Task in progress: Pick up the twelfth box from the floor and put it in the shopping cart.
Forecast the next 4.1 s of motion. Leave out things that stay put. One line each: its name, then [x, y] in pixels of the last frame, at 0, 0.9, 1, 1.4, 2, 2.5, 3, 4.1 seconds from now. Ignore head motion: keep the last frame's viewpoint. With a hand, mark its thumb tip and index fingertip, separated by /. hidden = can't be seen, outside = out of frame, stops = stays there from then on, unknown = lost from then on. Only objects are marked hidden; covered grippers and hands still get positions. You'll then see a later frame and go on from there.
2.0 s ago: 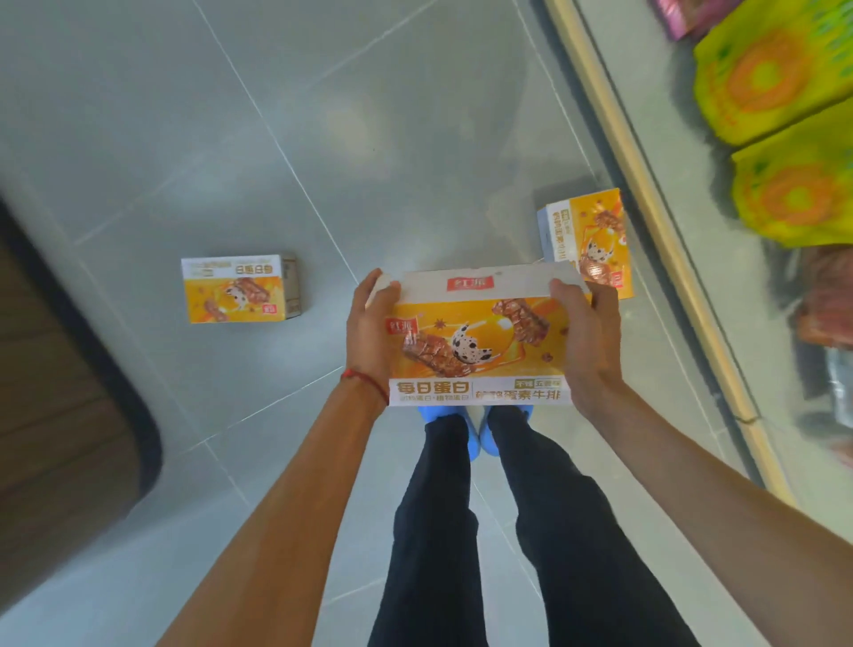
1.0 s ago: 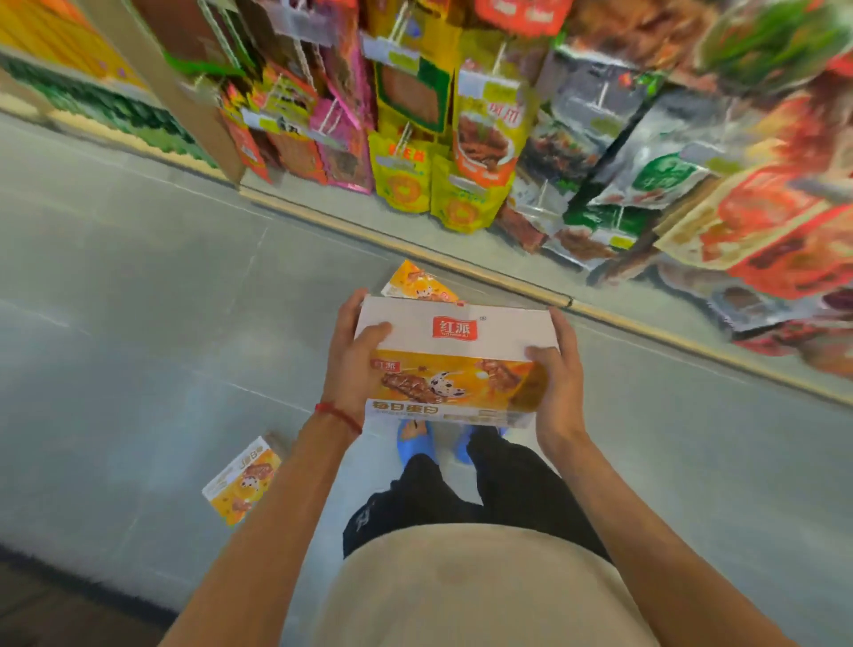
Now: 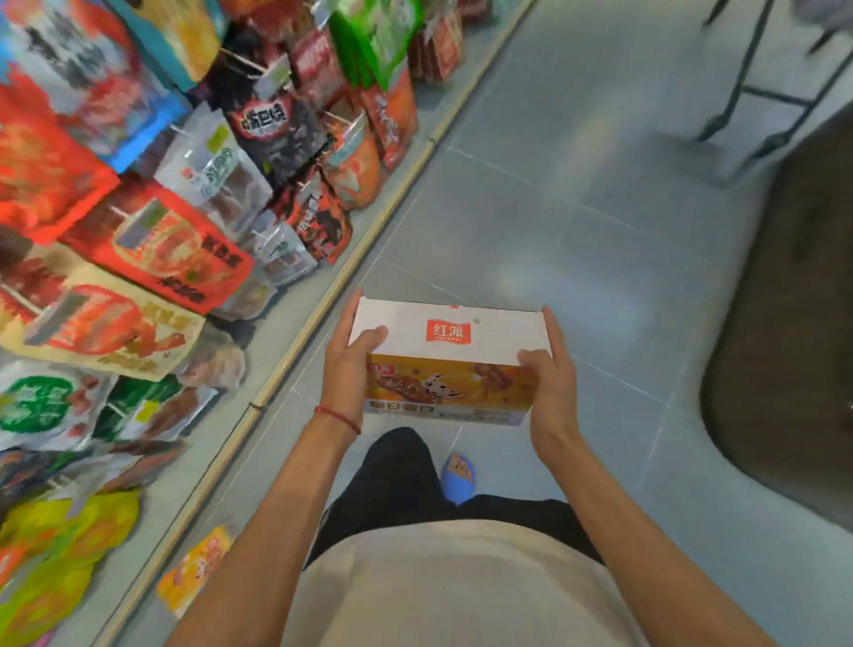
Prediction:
yellow and white snack box: [448, 360] [645, 52] [675, 21] outside outside outside outside outside
left hand: [379, 329]/[363, 292] [612, 0]/outside outside outside outside outside outside outside
right hand: [523, 352]/[537, 309] [706, 48]/[716, 60] [733, 22]/[740, 34] outside outside outside outside outside

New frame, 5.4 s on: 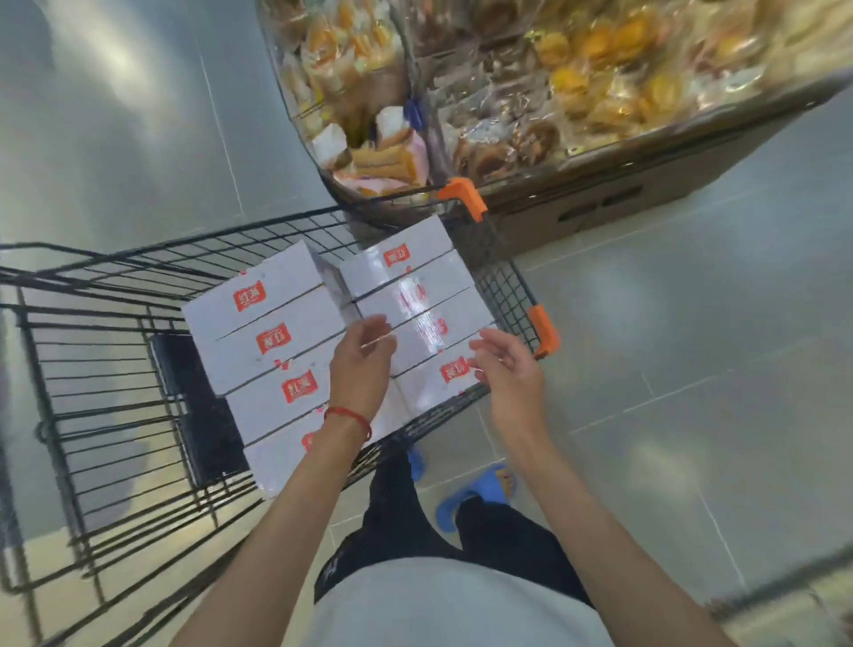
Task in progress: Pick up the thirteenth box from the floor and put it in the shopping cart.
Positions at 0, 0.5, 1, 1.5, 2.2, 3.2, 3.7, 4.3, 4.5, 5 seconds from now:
left hand: [389, 336]/[387, 316] [722, 373]/[739, 355] outside outside outside outside outside outside outside outside
right hand: [477, 353]/[476, 335] [783, 420]/[797, 408] outside outside outside outside outside outside outside outside

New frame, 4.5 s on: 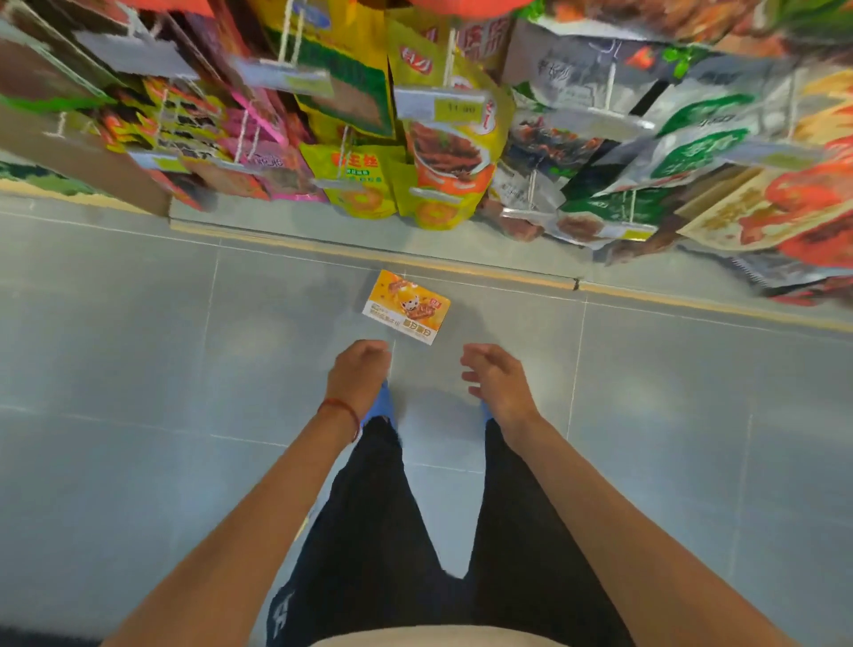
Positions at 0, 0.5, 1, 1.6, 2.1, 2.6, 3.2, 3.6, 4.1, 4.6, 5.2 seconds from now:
yellow and white snack box: [407, 307] [407, 307] [407, 307] [410, 309] [417, 342] [450, 387] [651, 530] outside outside outside outside
left hand: [388, 359]/[391, 363] [378, 352]/[380, 356] [393, 319]/[382, 312] [395, 283]/[383, 283] [390, 299]/[379, 314] [429, 337]/[427, 319] [659, 477]/[683, 455] outside outside outside outside
right hand: [469, 351]/[463, 349] [447, 368]/[441, 364] [450, 339]/[448, 339] [439, 299]/[436, 306] [458, 321]/[460, 336] [506, 404]/[526, 399] [725, 619]/[725, 593] outside outside outside outside

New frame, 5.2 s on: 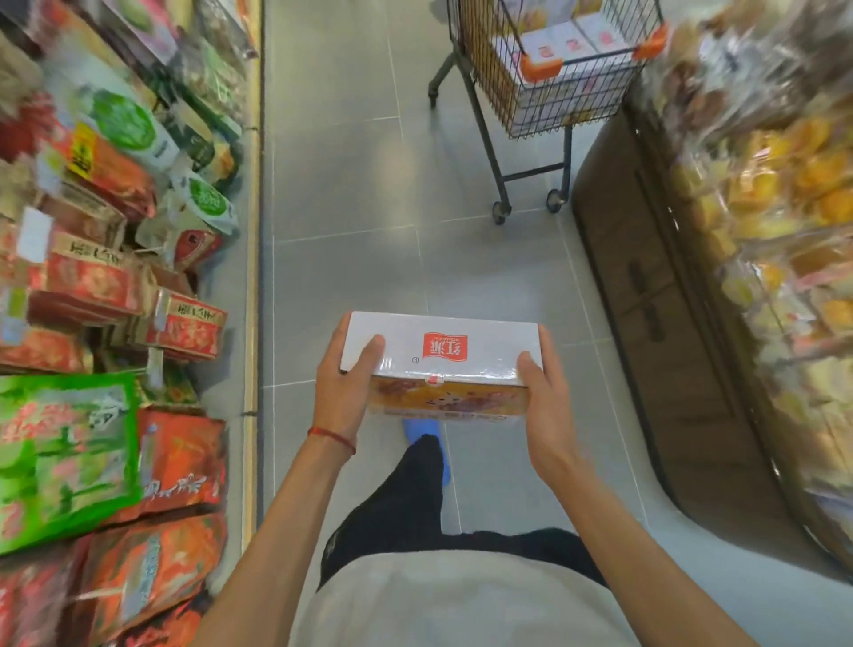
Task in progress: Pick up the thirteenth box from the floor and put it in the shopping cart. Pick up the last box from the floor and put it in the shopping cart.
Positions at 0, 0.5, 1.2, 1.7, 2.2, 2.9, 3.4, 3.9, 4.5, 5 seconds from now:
yellow and white snack box: [444, 363] [478, 72] outside outside outside outside outside outside outside hidden
left hand: [379, 337]/[370, 319] [421, 86]/[409, 83] outside outside outside outside outside outside [540, 63]/[551, 71] [596, 286]/[606, 299]
right hand: [522, 354]/[530, 326] [534, 122]/[543, 106] outside outside [560, 7]/[583, 25] [546, 17]/[567, 37] [543, 12]/[560, 24] [545, 16]/[556, 30] [501, 113]/[509, 117] [516, 311]/[525, 319]

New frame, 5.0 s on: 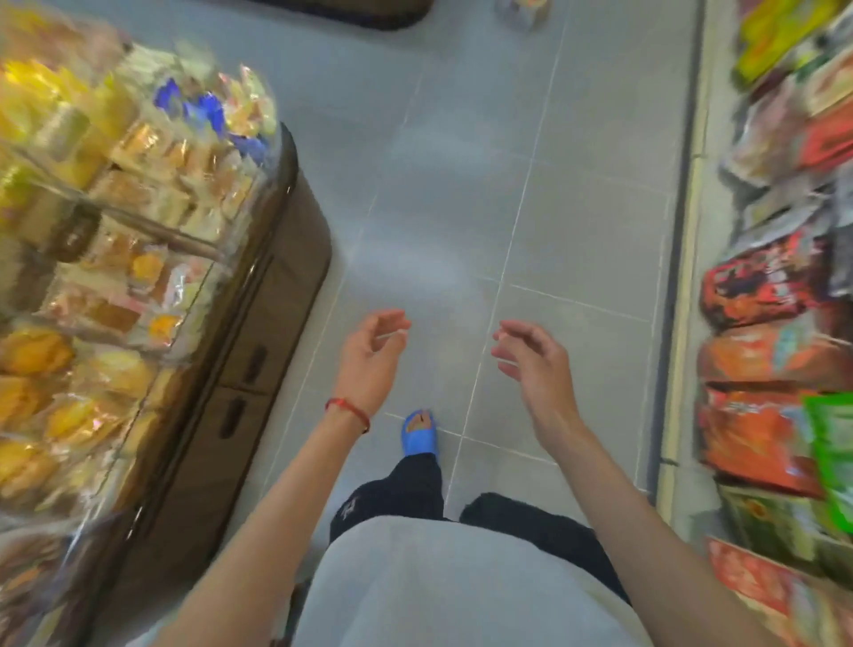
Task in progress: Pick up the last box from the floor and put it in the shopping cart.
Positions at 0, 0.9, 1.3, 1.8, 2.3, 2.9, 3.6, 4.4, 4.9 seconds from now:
yellow and white snack box: [526, 9] [526, 9] [526, 9] [526, 9] [526, 9] [526, 9] [526, 9] outside outside
left hand: [399, 340]/[403, 320] outside outside outside outside outside outside outside outside
right hand: [500, 341]/[498, 329] outside outside outside outside outside outside outside outside

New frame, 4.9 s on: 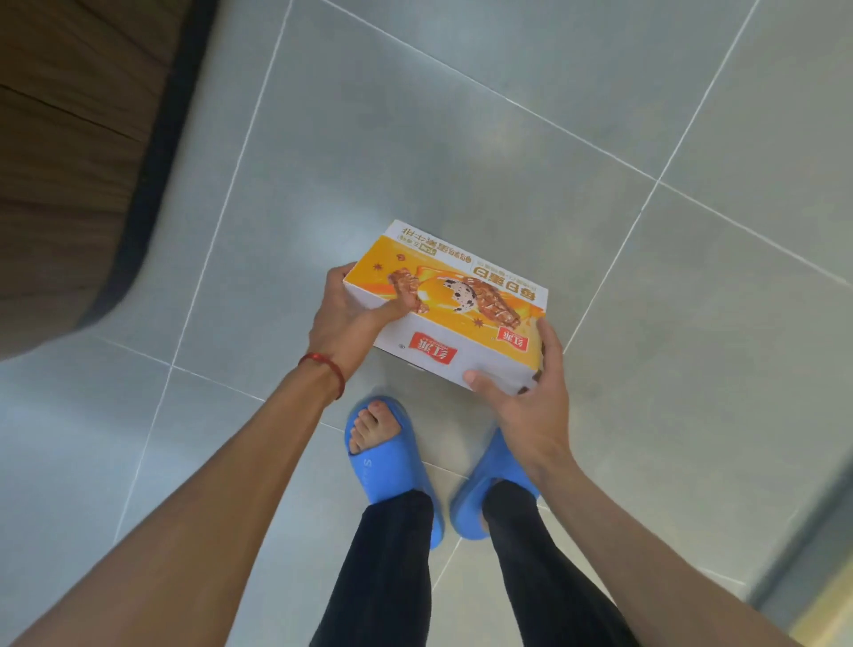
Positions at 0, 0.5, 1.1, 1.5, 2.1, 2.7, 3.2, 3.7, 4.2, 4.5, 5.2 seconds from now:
yellow and white snack box: [446, 307] [367, 476] outside hidden hidden hidden hidden outside outside outside outside
left hand: [417, 302]/[371, 273] [216, 477]/[185, 408] unknown
right hand: [464, 379]/[532, 320] [427, 542]/[530, 388] unknown

